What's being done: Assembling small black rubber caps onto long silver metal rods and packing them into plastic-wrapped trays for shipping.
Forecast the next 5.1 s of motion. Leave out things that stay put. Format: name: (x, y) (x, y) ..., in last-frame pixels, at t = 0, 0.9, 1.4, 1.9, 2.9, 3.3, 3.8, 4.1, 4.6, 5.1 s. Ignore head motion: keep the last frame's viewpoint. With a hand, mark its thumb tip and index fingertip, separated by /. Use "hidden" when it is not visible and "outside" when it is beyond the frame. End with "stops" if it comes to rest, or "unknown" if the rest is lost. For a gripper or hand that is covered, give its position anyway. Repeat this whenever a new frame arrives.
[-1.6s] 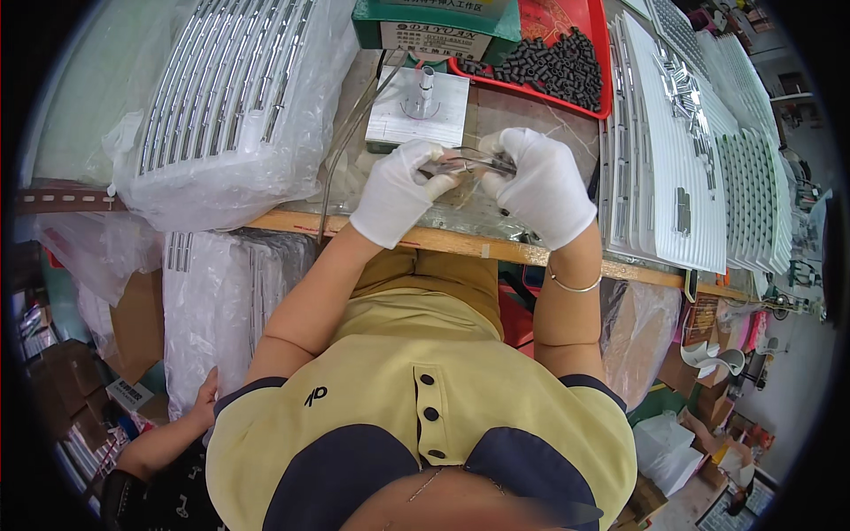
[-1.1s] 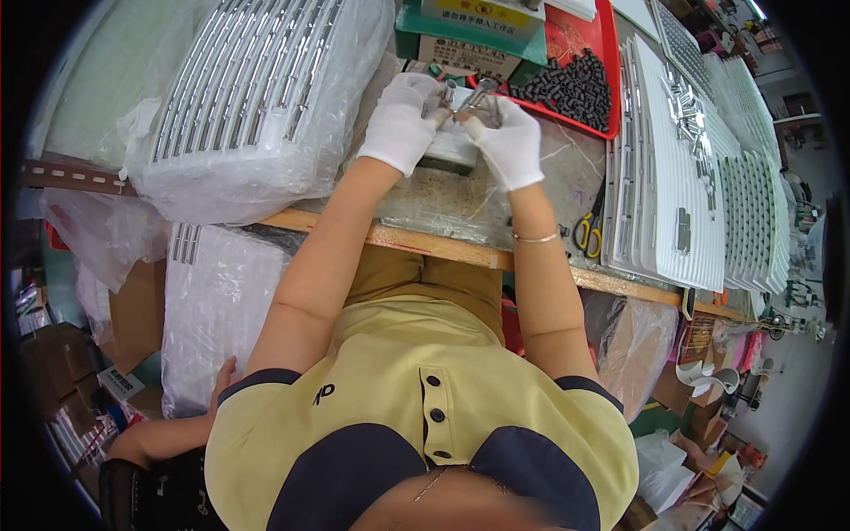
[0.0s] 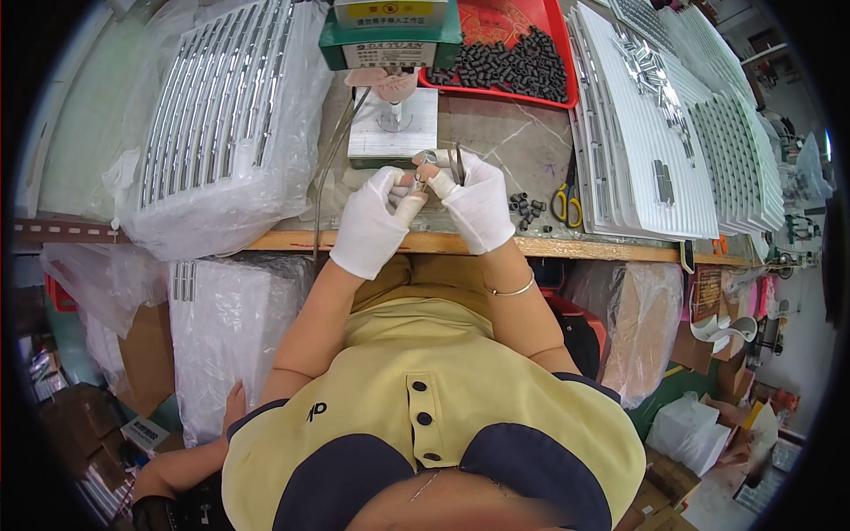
metal tweezers: (458, 163) (561, 191) (537, 201) (504, 183) (507, 168) (508, 162) (446, 190) (471, 175) (487, 120) (399, 102)
silver metal tube: (420, 173) (211, 163) (220, 168) (452, 181) (413, 162) (408, 174) (375, 212) (187, 279) hidden hidden
silver metal tube: (396, 112) (396, 112) (396, 112) (396, 112) (396, 112) (396, 112) (396, 112) (396, 112) (396, 112) (342, 108)
silver metal tube: hidden hidden (232, 175) (464, 185) (437, 166) (443, 182) (408, 198) (429, 187) (472, 112) (395, 93)
short chrome sleeve: hidden hidden hidden hidden hidden (477, 156) (432, 182) (461, 159) hidden hidden
small black rubber cap: hidden hidden hidden (483, 181) (443, 166) hidden hidden hidden hidden hidden
left hand: (422, 197)/(410, 189) (222, 157)/(205, 162) (227, 172)/(224, 158) (463, 199)/(456, 183) (438, 183)/(430, 168) (445, 192)/(434, 183) (420, 216)/(398, 199) (198, 256)/(199, 261) (233, 223)/(223, 217) (357, 124)/(346, 113)
right hand: (424, 168)/(422, 164) (567, 197)/(571, 191) (542, 205)/(545, 200) (522, 189)/(522, 181) (654, 78)/(657, 77) (470, 172)/(476, 151) (420, 202)/(419, 187) (444, 180)/(440, 169) (462, 125)/(473, 113) (400, 111)/(409, 102)

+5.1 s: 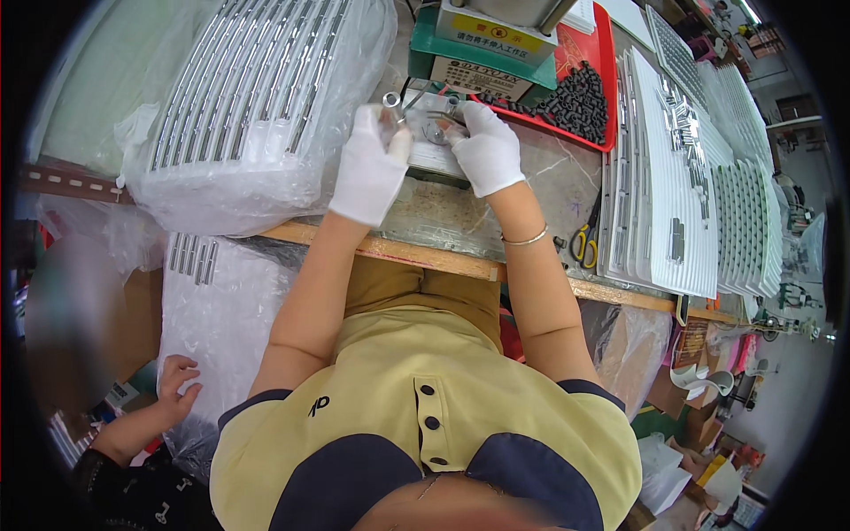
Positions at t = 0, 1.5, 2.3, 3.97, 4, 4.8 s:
metal tweezers: (449, 115) (567, 211) (580, 244) hidden hidden (532, 216)
silver metal tube: (394, 110) (471, 254) (241, 112) (463, 209) (461, 208) (440, 202)
silver metal tube: hidden hidden hidden (497, 213) (496, 211) (467, 197)
left hand: (406, 131)/(396, 115) (447, 265)/(452, 242) (259, 116)/(243, 109) (487, 224)/(485, 210) (488, 222)/(485, 207) (461, 209)/(457, 191)
right hand: (448, 125)/(459, 117) (582, 199)/(546, 208) (581, 248)/(586, 250) (678, 144)/(683, 152) (679, 146)/(688, 155) (522, 221)/(527, 203)

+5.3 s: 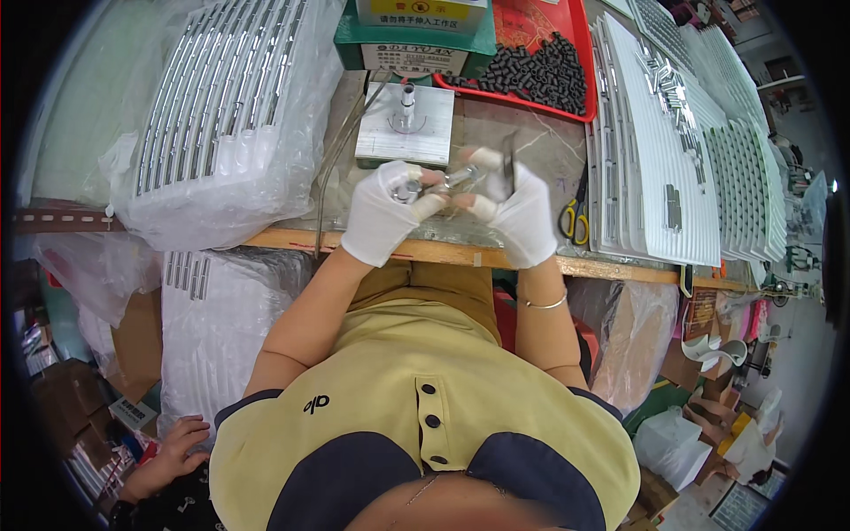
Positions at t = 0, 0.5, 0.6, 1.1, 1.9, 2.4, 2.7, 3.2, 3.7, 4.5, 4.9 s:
metal tweezers: (509, 162) (435, 104) (430, 104) (478, 145) (489, 156) (583, 155) (560, 165) (502, 130) (396, 181) (554, 198) (601, 215)
silver metal tube: (405, 192) (357, 104) (347, 118) (359, 173) (417, 206) (419, 209) (337, 127) (398, 168) (348, 281) (171, 369) hidden
silver metal tube: (408, 105) (374, 92) (360, 102) (397, 163) (445, 209) (442, 199) (348, 122) (416, 163) (356, 271) (207, 377) hidden
silver metal tube: (444, 186) (417, 103) (412, 101) (411, 105) (411, 105) (411, 105) (411, 105) (436, 162) (326, 266) (223, 389) hidden
left hand: (444, 199)/(437, 181) (385, 112)/(372, 93) (368, 118)/(360, 102) (390, 181)/(397, 174) (435, 200)/(439, 215) (433, 219)/(428, 200) (371, 131)/(365, 115) (434, 176)/(435, 178) (355, 265)/(339, 273) (178, 409)/(175, 347) (159, 376)/(172, 352)
right hand: (456, 194)/(471, 155) (416, 108)/(426, 97) (410, 109)/(421, 96) (426, 158)/(441, 127) (510, 141)/(475, 138) (602, 157)/(563, 150) (583, 155)/(554, 155) (526, 108)/(491, 115) (416, 154)/(386, 188) (570, 189)/(543, 200) (614, 211)/(591, 214)

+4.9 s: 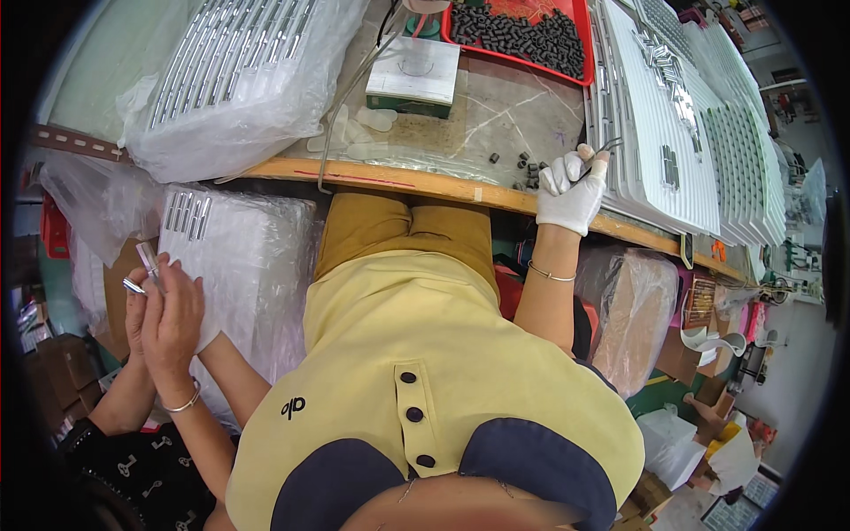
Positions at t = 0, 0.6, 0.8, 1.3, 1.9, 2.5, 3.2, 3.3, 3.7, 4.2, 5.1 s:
metal tweezers: (596, 157) (565, 165) (561, 154) (554, 157) (536, 169) (510, 131) (511, 113) (511, 110) (512, 99) (450, 79) (536, 111)
silver metal tube: hidden hidden hidden hidden (195, 76) (472, 126) (446, 105) (455, 98) (447, 107) (430, 72) (420, 52)
short chrome sleeve: hidden hidden hidden hidden hidden hidden hidden (681, 85) (489, 83) (443, 67) hidden
small black rubber cap: hidden hidden hidden hidden hidden (492, 127) (448, 108) (459, 101) (458, 107) hidden hidden
left hand: (140, 300)/(158, 276) (97, 333)/(83, 324) (84, 355)/(75, 362) (181, 178)/(167, 166) (220, 93)/(211, 85) (464, 139)/(466, 125) (438, 122)/(438, 105) (447, 116)/(447, 100) (445, 123)/(442, 110) (414, 111)/(402, 81) (228, 101)/(219, 105)
right hand: (610, 155)/(587, 154) (571, 158)/(559, 163) (564, 157)/(556, 167) (556, 165)/(559, 160) (548, 176)/(550, 170) (532, 137)/(535, 135) (676, 103)/(684, 110) (679, 81)/(675, 93) (487, 95)/(489, 81) (429, 88)/(435, 74) (540, 107)/(533, 112)

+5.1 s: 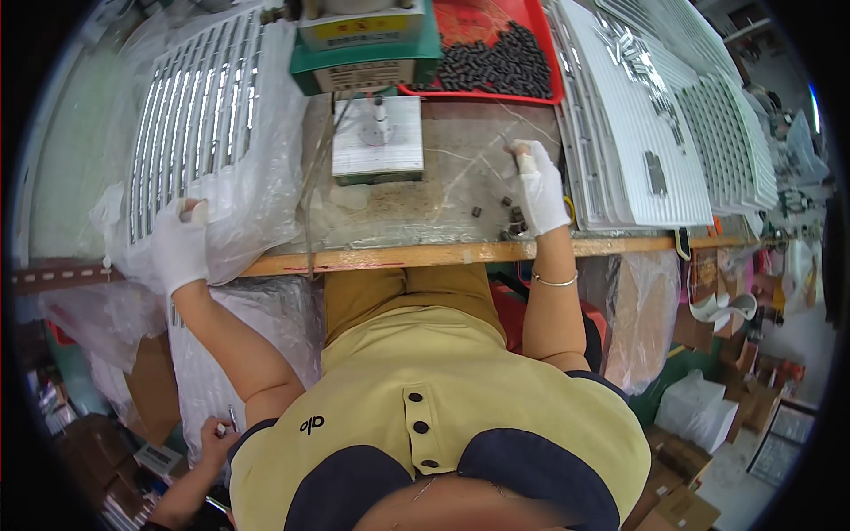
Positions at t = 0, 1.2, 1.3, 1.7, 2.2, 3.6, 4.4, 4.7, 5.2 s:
metal tweezers: (514, 151) (533, 212) (524, 205) (480, 198) hidden (456, 186) (395, 118) (451, 154) (451, 176)
silver metal tube: (380, 117) (380, 117) (380, 117) (380, 117) (380, 117) (380, 117) (328, 132) (372, 187) (398, 197)
silver metal tube: hidden (411, 212) (424, 210) (443, 203) (430, 202) (413, 198) (386, 110) (382, 120) (382, 120)
small black rubber cap: hidden hidden hidden (461, 197) (432, 197) hidden hidden hidden hidden
left hand: (202, 206)/(194, 208) (409, 228)/(410, 204) (422, 224)/(423, 204) (439, 219)/(441, 201) (424, 215)/(427, 194) (422, 211)/(420, 189) (338, 136)/(333, 127) (368, 206)/(373, 192) (398, 211)/(396, 200)
right hand: (518, 148)/(511, 151) (538, 206)/(538, 210) (531, 203)/(531, 207) (500, 204)/(507, 201) (683, 139)/(690, 144) (442, 191)/(442, 169) (382, 129)/(395, 109) (406, 169)/(422, 136) (451, 178)/(433, 163)

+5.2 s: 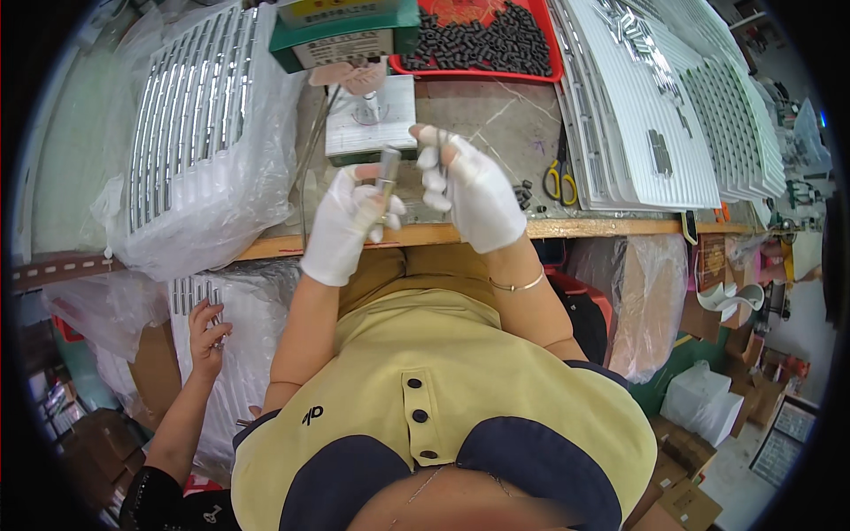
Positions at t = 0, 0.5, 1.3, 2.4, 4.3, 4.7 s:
metal tweezers: (441, 151) (473, 129) (554, 211) (476, 177) (418, 96) (378, 94)
silver metal tube: (386, 175) (416, 224) hidden (417, 187) (344, 106) (293, 142)
silver metal tube: (371, 104) (371, 104) (371, 104) (371, 104) (371, 104) (315, 128)
silver metal tube: hidden hidden hidden (439, 182) (402, 101) (374, 87)
small black rubber cap: hidden hidden (541, 208) (460, 178) hidden hidden
left hand: (387, 190)/(387, 179) (402, 235)/(395, 205) (146, 204)/(140, 211) (442, 191)/(433, 180) (374, 118)/(356, 111) (326, 138)/(323, 132)
right hand: (440, 153)/(422, 140) (489, 127)/(449, 138) (556, 217)/(567, 221) (500, 178)/(513, 177) (398, 116)/(406, 102) (371, 112)/(378, 87)

